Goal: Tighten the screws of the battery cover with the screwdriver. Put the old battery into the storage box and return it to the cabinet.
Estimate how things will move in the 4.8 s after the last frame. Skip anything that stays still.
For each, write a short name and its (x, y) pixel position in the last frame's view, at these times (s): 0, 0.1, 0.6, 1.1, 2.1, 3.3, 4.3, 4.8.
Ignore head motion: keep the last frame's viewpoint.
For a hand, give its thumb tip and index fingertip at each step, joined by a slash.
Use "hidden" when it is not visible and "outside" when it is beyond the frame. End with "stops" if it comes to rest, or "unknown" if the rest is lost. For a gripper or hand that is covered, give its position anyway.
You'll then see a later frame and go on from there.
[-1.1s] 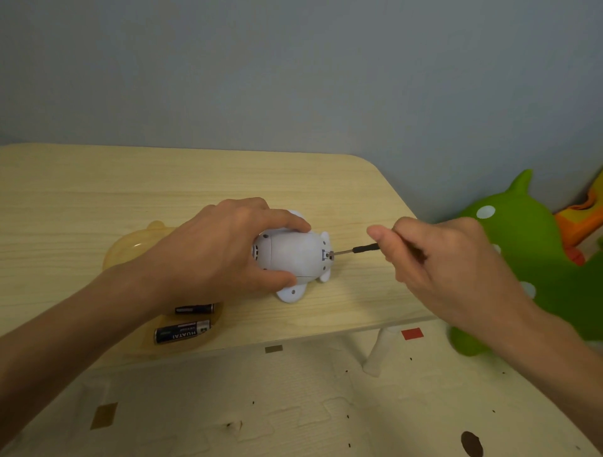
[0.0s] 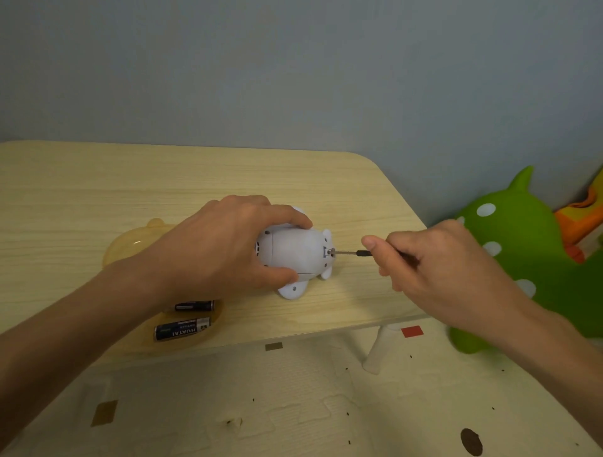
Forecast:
small black-handled screwdriver: (362, 253) (370, 242) (367, 261) hidden hidden (368, 266) hidden hidden
translucent yellow bear-face storage box: (162, 285) (162, 285) (162, 285) (162, 285) (159, 279) (242, 282) hidden hidden
white plastic toy: (294, 253) (294, 250) (286, 242) (285, 234) (285, 234) (285, 234) (285, 234) hidden
left hand: (298, 276)/(310, 221) (297, 275)/(308, 220) (287, 257)/(279, 192) (155, 245)/(151, 216) (145, 308)/(167, 248) (239, 326)/(248, 256) unknown
right hand: (367, 238)/(392, 276) (385, 217)/(396, 271) (374, 265)/(374, 264) (298, 220)/(292, 213) (174, 304)/(187, 244) (372, 271)/(374, 271) unknown

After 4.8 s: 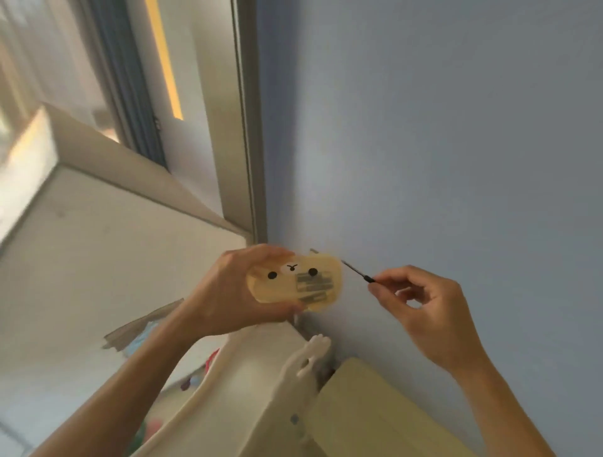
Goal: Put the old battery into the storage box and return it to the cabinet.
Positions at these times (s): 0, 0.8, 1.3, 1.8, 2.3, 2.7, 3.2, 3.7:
small black-handled screwdriver: (367, 278) outside outside outside outside outside outside hidden
translucent yellow bear-face storage box: (294, 282) hidden hidden outside outside outside outside outside
right hand: (372, 290)/(374, 288) outside outside outside outside outside outside outside

